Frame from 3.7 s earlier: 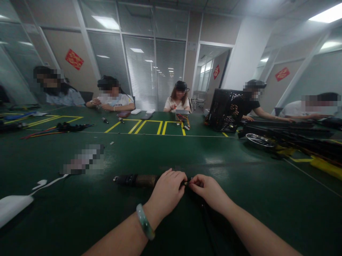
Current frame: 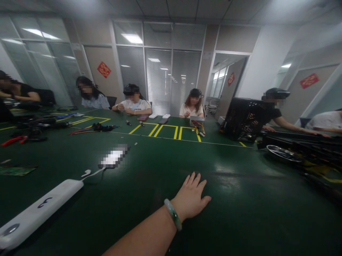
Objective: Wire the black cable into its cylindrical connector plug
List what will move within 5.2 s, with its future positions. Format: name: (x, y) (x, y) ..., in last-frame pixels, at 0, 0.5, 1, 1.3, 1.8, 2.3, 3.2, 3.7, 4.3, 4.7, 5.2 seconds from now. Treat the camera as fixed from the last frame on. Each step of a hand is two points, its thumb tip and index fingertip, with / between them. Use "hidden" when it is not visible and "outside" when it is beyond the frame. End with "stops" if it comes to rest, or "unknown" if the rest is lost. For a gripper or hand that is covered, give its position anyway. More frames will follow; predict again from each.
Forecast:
black cylindrical connector with cable: hidden hidden hidden (189, 179) (184, 179) (180, 180) (177, 181) stops
left hand: (212, 198)/(209, 181) (212, 198)/(208, 178) (221, 201)/(213, 171) (213, 187)/(210, 168) (208, 189)/(207, 176) (203, 190)/(203, 179) (203, 190)/(204, 186) (205, 191)/(204, 188) (206, 191)/(204, 188) (205, 189)/(205, 187) (205, 191)/(205, 189)

